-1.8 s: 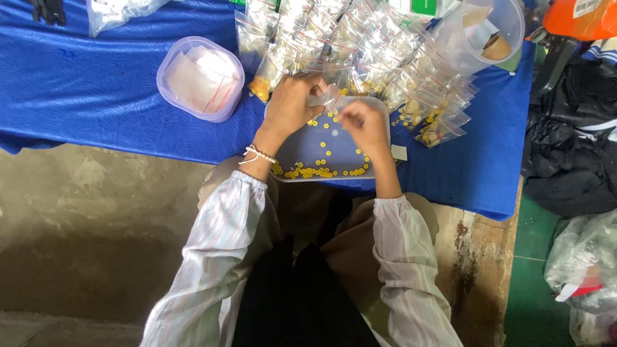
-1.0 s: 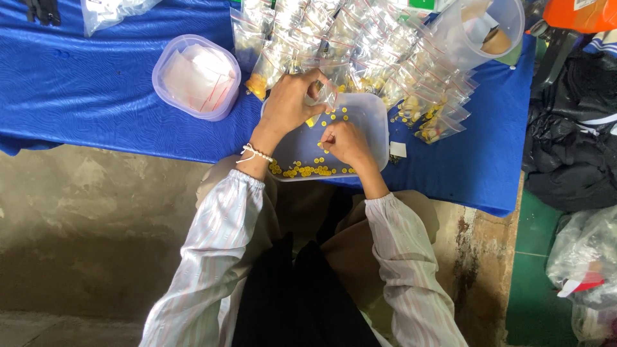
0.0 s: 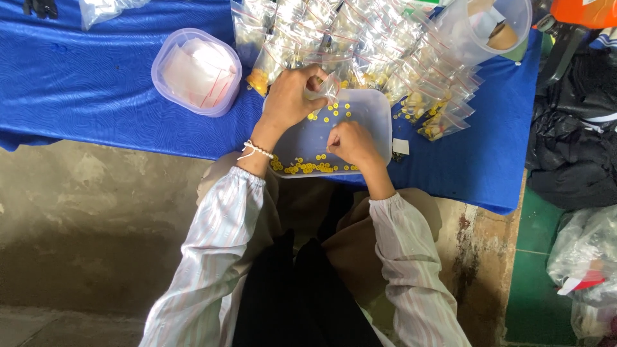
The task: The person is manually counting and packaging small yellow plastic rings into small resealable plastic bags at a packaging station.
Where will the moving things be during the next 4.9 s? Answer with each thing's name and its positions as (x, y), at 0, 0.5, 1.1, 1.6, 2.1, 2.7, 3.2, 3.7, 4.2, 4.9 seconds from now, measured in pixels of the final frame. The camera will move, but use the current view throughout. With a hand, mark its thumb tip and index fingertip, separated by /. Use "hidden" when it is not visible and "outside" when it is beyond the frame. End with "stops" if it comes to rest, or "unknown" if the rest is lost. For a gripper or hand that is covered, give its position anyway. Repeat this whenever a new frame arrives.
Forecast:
small clear zip bag: (327, 93) (328, 93) (328, 93) (328, 97) (331, 101) (330, 96) (330, 96) (332, 105) stops
pinch of small yellow rings: hidden hidden hidden hidden hidden hidden (315, 161) (358, 105) (344, 106) hidden
left hand: (324, 106)/(327, 83) (325, 106)/(326, 83) (325, 106)/(328, 85) (325, 112)/(328, 90) (325, 114)/(326, 95) (332, 106)/(328, 89) (332, 107)/(328, 89) (325, 116)/(327, 101) stops
right hand: (328, 148)/(327, 146) (325, 155)/(320, 151) (324, 158)/(320, 158) (353, 116)/(353, 110) (346, 98)/(350, 88) (303, 171)/(325, 157) (317, 163)/(320, 164) (359, 114)/(360, 103) (348, 112)/(346, 100) (344, 98)/(347, 99)

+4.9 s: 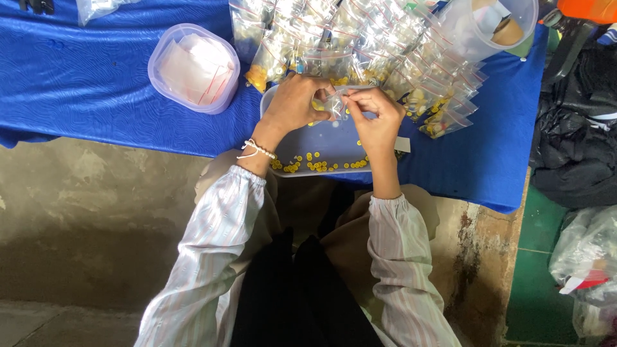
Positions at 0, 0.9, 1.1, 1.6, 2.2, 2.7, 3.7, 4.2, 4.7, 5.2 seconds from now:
small clear zip bag: (333, 104) (333, 101) (333, 100) (331, 91) (333, 93) (334, 97) (314, 96) (293, 89) (308, 78) (318, 80)
left hand: (327, 116)/(332, 96) (328, 113)/(330, 94) (328, 115)/(331, 95) (334, 102)/(329, 86) (333, 104)/(333, 86) (332, 111)/(336, 91) (318, 102)/(321, 83) (292, 94)/(308, 71) (316, 75)/(318, 53) (328, 78)/(329, 64)
right hand: (345, 95)/(348, 97) (347, 93)/(346, 94) (343, 92)/(348, 92) (300, 157)/(320, 146) (322, 156)/(325, 152) (351, 110)/(350, 105) (397, 118)/(400, 106) (384, 127)/(386, 122) (388, 103)/(401, 103) (301, 167)/(329, 158)

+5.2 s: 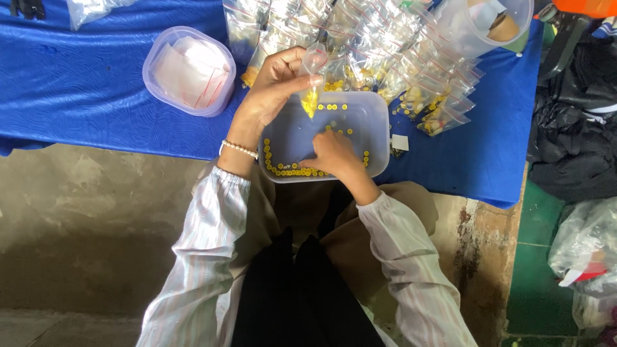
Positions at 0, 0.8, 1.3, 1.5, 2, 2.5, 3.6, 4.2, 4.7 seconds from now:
small clear zip bag: (312, 82) (324, 85) (333, 116) (333, 116) (333, 116) (332, 115) (331, 105) stops
pinch of small yellow rings: hidden (313, 162) (347, 114) (344, 115) (338, 114) hidden hidden hidden hidden
left hand: (322, 80)/(323, 65) (334, 96)/(332, 79) (331, 130)/(337, 110) (330, 129)/(336, 110) (329, 129)/(336, 110) (328, 130)/(335, 110) (328, 116)/(332, 95) (329, 116)/(331, 95) (324, 118)/(324, 103)
right hand: (298, 168)/(325, 158) (313, 165)/(317, 165) (350, 120)/(349, 109) (349, 121)/(347, 110) (344, 117)/(350, 106) (345, 105)/(352, 99) (336, 130)/(333, 126) (333, 132)/(333, 131) (341, 107)/(352, 101)

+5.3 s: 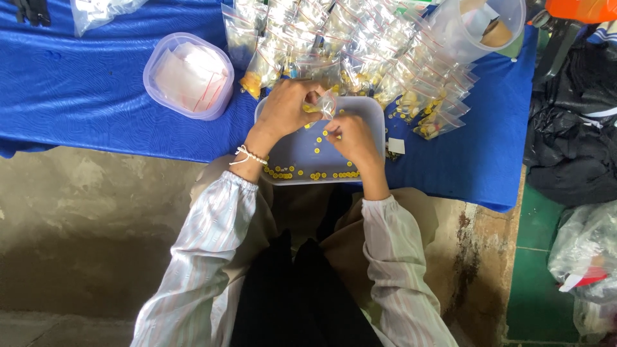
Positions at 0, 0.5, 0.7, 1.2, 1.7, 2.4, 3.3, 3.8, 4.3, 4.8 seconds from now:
small clear zip bag: (325, 105) (326, 106) (326, 106) (326, 106) (326, 106) (323, 102) (325, 104) (326, 102) (325, 103) (318, 94)
left hand: (318, 117)/(320, 103) (320, 118)/(320, 106) (320, 118)/(320, 105) (319, 119)/(323, 104) (317, 118)/(320, 103) (315, 113)/(317, 98) (317, 116)/(320, 102) (321, 114)/(322, 98) (320, 114)/(320, 101) (320, 101)/(319, 89)
right hand: (329, 137)/(327, 131) (327, 134)/(327, 134) (325, 134)/(326, 133) (315, 141)/(312, 138) (342, 100)/(348, 96) (318, 144)/(316, 138) (347, 100)/(351, 94) (319, 153)/(317, 145) (344, 107)/(347, 107) (350, 96)/(357, 96)

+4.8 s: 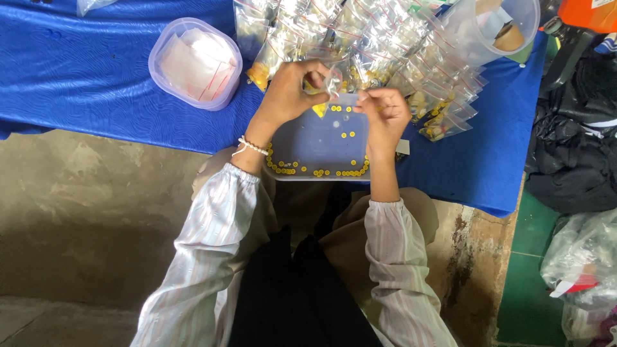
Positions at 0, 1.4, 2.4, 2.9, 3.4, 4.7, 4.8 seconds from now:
small clear zip bag: (329, 90) (331, 100) (335, 101) (338, 108) (336, 105) (325, 72) (329, 74)
left hand: (330, 97)/(330, 84) (323, 111)/(326, 98) (333, 114)/(334, 97) (330, 117)/(331, 102) (328, 116)/(335, 98) (326, 76)/(331, 59) (333, 80)/(332, 61)
right hand: (362, 93)/(369, 94) (351, 120)/(350, 114) (348, 142)/(345, 138) (352, 102)/(363, 103) (349, 142)/(346, 135) (286, 145)/(284, 129) (278, 155)/(273, 130)

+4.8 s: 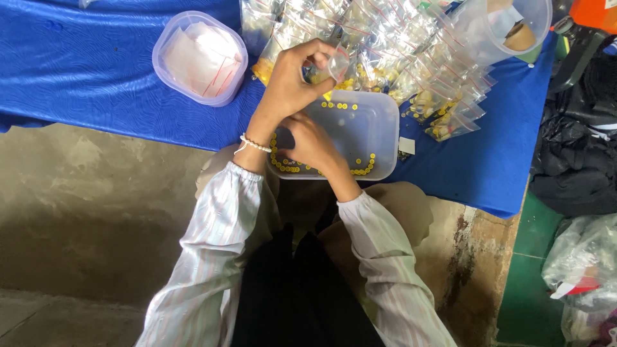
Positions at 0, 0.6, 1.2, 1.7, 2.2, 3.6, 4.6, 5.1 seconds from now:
small clear zip bag: (335, 70) (338, 75) (341, 78) (344, 90) (349, 104) (342, 77) stops
pinch of small yellow rings: hidden hidden hidden (350, 115) (360, 105) hidden hidden hidden
left hand: (339, 77)/(338, 57) (336, 81)/(338, 61) (336, 85)/(341, 67) (338, 97)/(346, 85) (339, 113)/(349, 95) (337, 84)/(344, 66) stops
right hand: (280, 153)/(276, 126) (278, 141)/(277, 145) (276, 139)/(282, 145) (351, 120)/(352, 112) (368, 112)/(368, 98) (277, 159)/(275, 148) (273, 162)/(284, 163) (279, 160)/(289, 161)

